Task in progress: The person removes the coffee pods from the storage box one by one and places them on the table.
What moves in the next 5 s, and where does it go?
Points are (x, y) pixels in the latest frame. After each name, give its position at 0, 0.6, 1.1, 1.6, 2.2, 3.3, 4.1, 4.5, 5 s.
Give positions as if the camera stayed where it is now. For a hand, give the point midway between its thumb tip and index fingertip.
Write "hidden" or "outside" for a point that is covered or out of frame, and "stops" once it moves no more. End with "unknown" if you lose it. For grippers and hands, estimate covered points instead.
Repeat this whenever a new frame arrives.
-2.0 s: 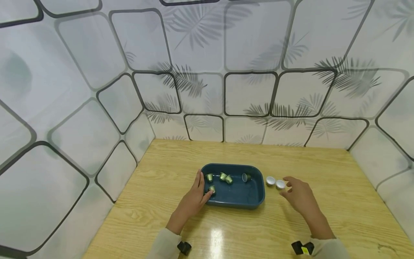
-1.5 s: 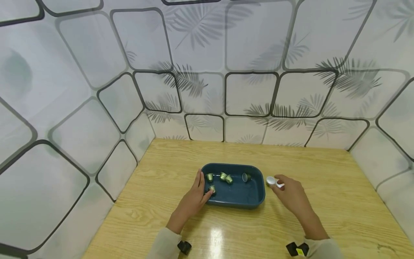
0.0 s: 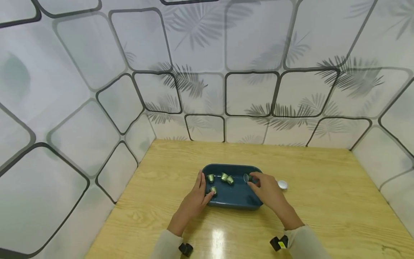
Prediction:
right hand: (248, 178) (242, 177) (237, 175) (234, 175) (230, 176) (228, 182) (230, 182) stops

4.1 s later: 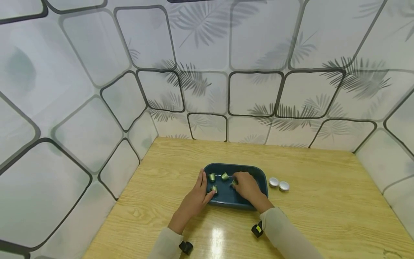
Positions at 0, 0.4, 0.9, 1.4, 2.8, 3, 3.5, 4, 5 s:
green coffee pod with silver lid: (234, 183) (234, 183) (235, 183) (238, 183) (248, 184) (250, 184) (254, 185) (260, 185) (274, 185)
right hand: (231, 182) (233, 183) (234, 183) (237, 183) (247, 184) (250, 184) (254, 185) (260, 185) (273, 185)

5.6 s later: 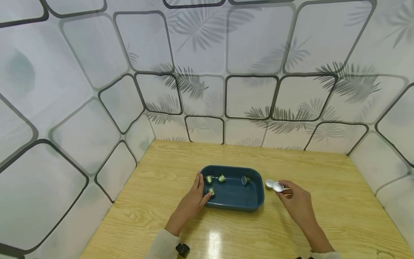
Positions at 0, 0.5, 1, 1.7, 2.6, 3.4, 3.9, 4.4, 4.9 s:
green coffee pod with silver lid: (278, 187) (285, 186) (290, 186) (294, 187) (293, 190) stops
right hand: (277, 187) (284, 187) (289, 186) (293, 187) (293, 190) (291, 190) (290, 191) (291, 192) (296, 190)

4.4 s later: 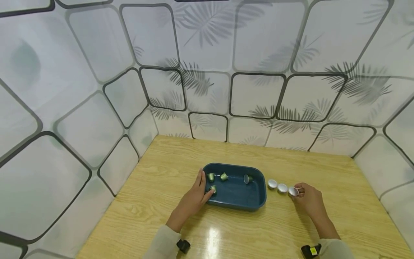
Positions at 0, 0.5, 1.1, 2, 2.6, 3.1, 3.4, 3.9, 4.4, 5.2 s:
right hand: (293, 193) (299, 191) (293, 187) (275, 181) (265, 178) (258, 176) (255, 176) (251, 176) (249, 177) (247, 180)

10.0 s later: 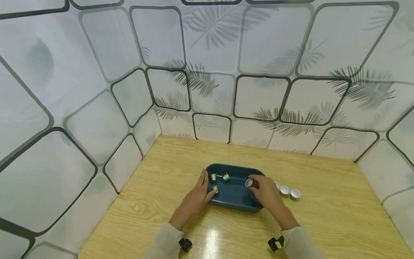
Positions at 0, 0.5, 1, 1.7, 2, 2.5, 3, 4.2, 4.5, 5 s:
green coffee pod with silver lid: (250, 183) (255, 183) (259, 185) (269, 188) (274, 188) (283, 190) (292, 190) (302, 192) (305, 192) (309, 192)
right hand: (248, 183) (254, 183) (259, 185) (268, 187) (273, 189) (280, 190) (291, 190) (301, 192) (302, 192) (307, 193)

